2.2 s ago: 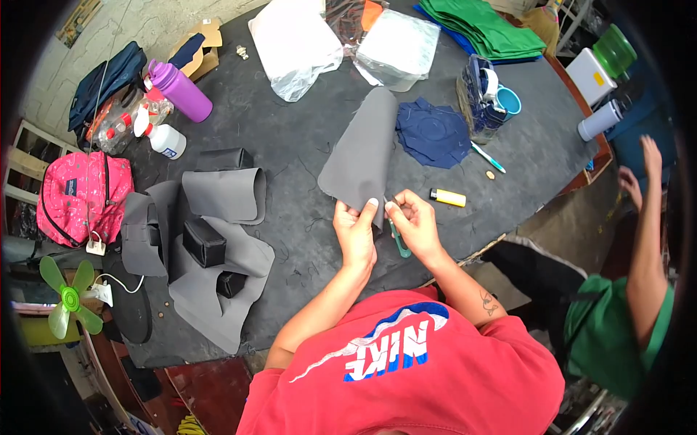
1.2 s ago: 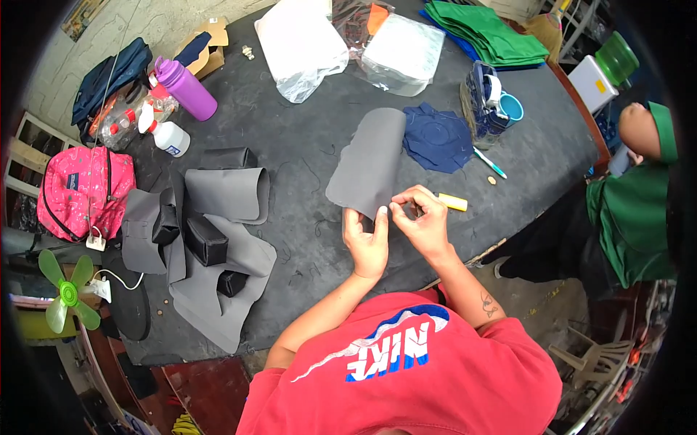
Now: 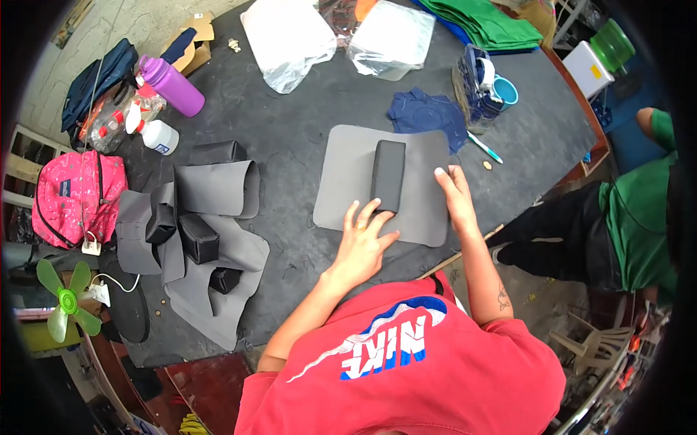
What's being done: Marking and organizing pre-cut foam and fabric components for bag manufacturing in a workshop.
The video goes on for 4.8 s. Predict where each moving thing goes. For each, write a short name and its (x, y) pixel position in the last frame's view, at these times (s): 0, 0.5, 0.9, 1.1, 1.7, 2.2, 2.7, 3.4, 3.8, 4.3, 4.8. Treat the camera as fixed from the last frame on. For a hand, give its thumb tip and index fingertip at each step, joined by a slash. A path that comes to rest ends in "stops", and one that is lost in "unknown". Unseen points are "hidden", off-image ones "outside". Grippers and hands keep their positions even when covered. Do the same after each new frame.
grey fabric panel with black pocket: (383, 183) (366, 182) (336, 182) (335, 179) (349, 180) (352, 182) stops
left hand: (378, 243)/(394, 236) (354, 224)/(355, 209) (307, 217)/(311, 208) (298, 200)/(311, 198) (298, 188)/(335, 176) (318, 188)/(336, 178) (326, 197)/(343, 207) (313, 193)/(327, 197) (311, 192)/(337, 188) (305, 193)/(331, 192) (321, 195)/(298, 157)
right hand: (442, 166)/(438, 172) (418, 196)/(424, 179) (407, 191)/(423, 172) (419, 172)/(434, 151) (378, 163)/(380, 154) (384, 163)/(385, 172) (335, 211)/(337, 170) (342, 187)/(355, 151) (352, 172)/(367, 139) (366, 154)/(379, 126) (373, 163)/(386, 140)

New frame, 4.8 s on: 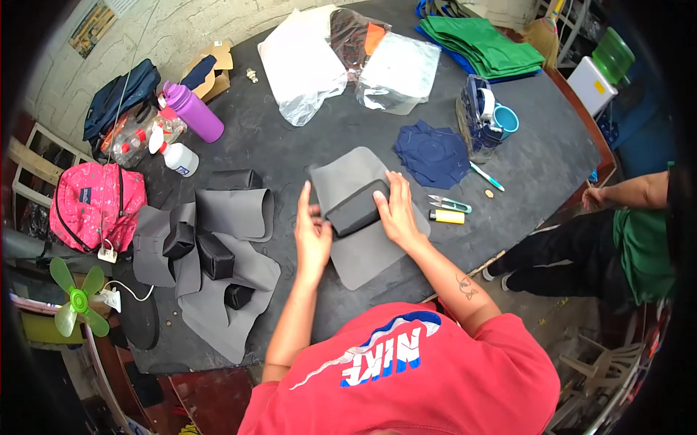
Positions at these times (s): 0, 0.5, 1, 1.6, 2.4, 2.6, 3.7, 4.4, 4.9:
grey fabric panel with black pocket: (362, 214) (334, 179) (325, 161) (331, 172) (324, 184) (326, 184) (224, 196) (199, 293) (222, 316)
grey fabric panel with black pocket: (234, 208) (234, 208) (234, 208) (234, 208) (234, 208) (234, 208) hidden (231, 207) (143, 243)
left hand: (330, 223)/(309, 187) (320, 158)/(338, 107) (252, 138)/(252, 138) (257, 159)/(251, 158) (250, 176)/(236, 169) (251, 176)/(238, 169) (169, 223)/(157, 209) (188, 327)/(173, 335) (210, 313)/(183, 320)
right hand: (378, 194)/(391, 172) (372, 164)/(393, 120) (391, 133)/(394, 128) (392, 139)/(396, 132) (382, 142)/(385, 131) (380, 142)/(383, 131) (400, 181)/(404, 152) (259, 181)/(256, 176) (191, 290)/(180, 278)

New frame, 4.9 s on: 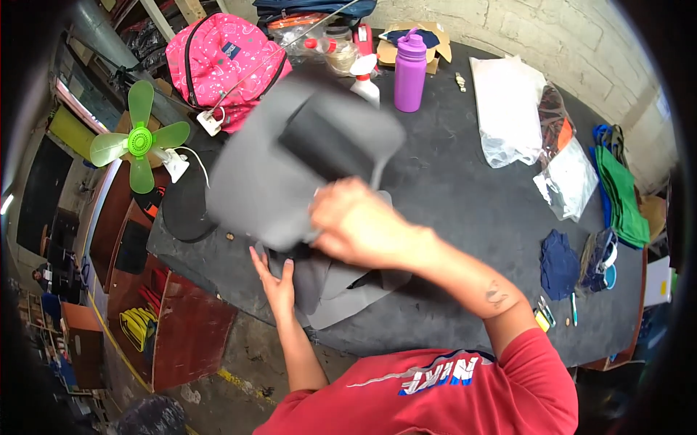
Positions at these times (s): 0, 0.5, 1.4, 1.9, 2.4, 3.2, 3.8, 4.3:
grey fabric panel with black pocket: (300, 272) (310, 275) (412, 224) (409, 229) (413, 229) hidden hidden hidden
grey fabric panel with black pocket: (307, 156) (300, 206) (454, 184) (450, 182) (454, 187) (440, 168) (508, 179) (661, 296)
grey fabric panel with black pocket: (273, 156) (273, 156) (282, 161) (329, 231) (331, 222) hidden hidden hidden
grey fabric panel with black pocket: (348, 301) (348, 301) (348, 301) (283, 288) (282, 283) hidden hidden hidden
left hand: (289, 262)/(252, 247) (266, 256)/(249, 247) (264, 164)/(272, 138) (357, 302)/(342, 257) (329, 281)/(338, 250) (403, 236)/(413, 222) (438, 227)/(467, 208) unknown
right hand: (328, 246)/(324, 224) (334, 258)/(297, 246) (476, 238)/(457, 215) (474, 238)/(450, 213) (469, 237)/(452, 216) (445, 238)/(432, 214) (512, 268)/(516, 236) (620, 339)/(635, 319)

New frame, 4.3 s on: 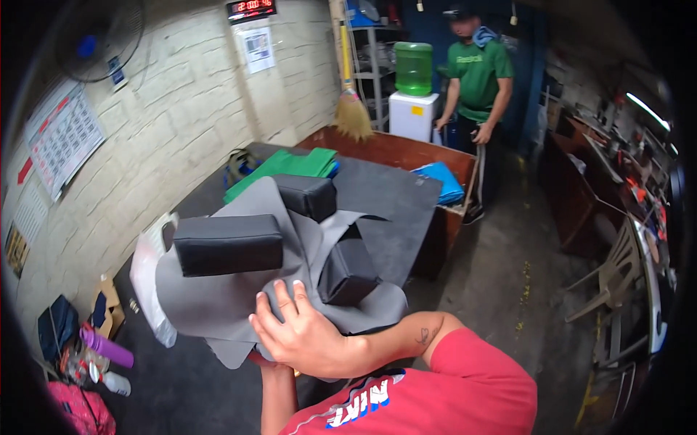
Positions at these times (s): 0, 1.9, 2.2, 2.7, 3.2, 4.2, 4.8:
grey fabric panel with black pocket: (234, 264) (529, 131) (534, 112) (530, 100) (534, 94) (565, 105) (576, 109)
right hand: (275, 340)/(258, 312) (535, 137)/(535, 131) (534, 121)/(535, 119) (530, 106)/(531, 105) (531, 98)/(531, 98) (558, 103)/(559, 102) (571, 109)/(572, 109)

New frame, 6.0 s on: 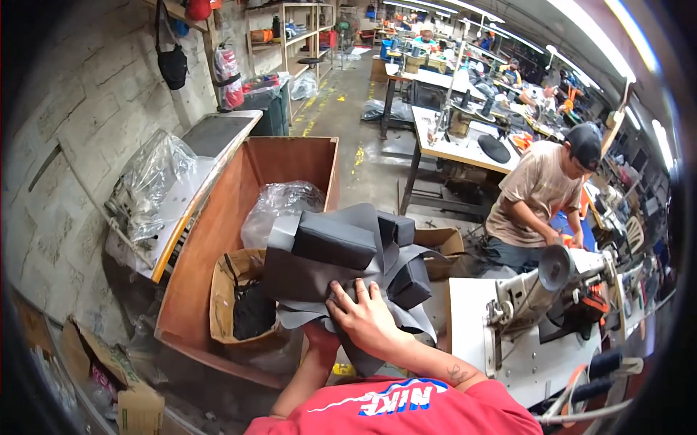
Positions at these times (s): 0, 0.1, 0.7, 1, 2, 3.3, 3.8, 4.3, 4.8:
grey fabric panel with black pocket: (327, 253) (326, 233) (344, 129) (350, 103) (388, 68) (428, 77) (451, 85) (456, 86) (451, 82)
left hand: (298, 310)/(318, 290) (301, 286)/(320, 269) (326, 159)/(339, 148) (334, 123)/(344, 117) (373, 75)/(382, 76) (412, 78)/(419, 82) (437, 83)/(443, 88) stops
right hand: (344, 319)/(335, 298) (345, 291)/(334, 270) (353, 150)/(348, 142) (357, 117)/(352, 112) (386, 75)/(385, 73) (418, 75)/(421, 75) (438, 83)/(442, 83) (449, 85)/(450, 84) (448, 83)/(448, 82)

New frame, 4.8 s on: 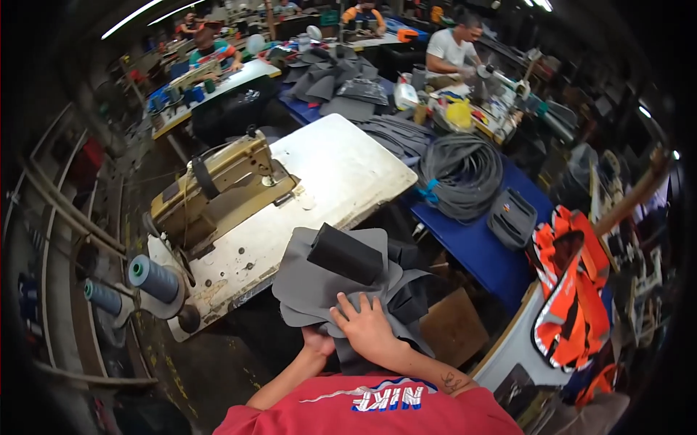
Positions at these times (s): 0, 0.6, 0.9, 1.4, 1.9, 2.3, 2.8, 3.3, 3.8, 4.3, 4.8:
grey fabric panel with black pocket: (335, 270) (231, 339) (185, 390) (136, 400) (89, 348) (82, 285) (99, 219) (126, 167) (157, 139) (188, 118) (210, 103)
left hand: (300, 309)/(325, 295) (235, 382)/(243, 363) (200, 422)/(201, 405) (163, 422)/(152, 409) (102, 370)/(101, 353) (88, 314)/(95, 301) (93, 242)/(102, 233) (118, 184)/(128, 181) (148, 148)/(154, 148) (175, 129)/(185, 132) (198, 109)/(206, 111)
right hand: (345, 325)/(336, 307) (265, 386)/(251, 374) (212, 425)/(204, 416) (156, 423)/(151, 415) (102, 369)/(103, 364) (83, 309)/(84, 303) (93, 241)/(95, 236) (113, 184)/(117, 179) (139, 153)/(144, 148) (166, 132)/(172, 126) (189, 115)/(195, 111)

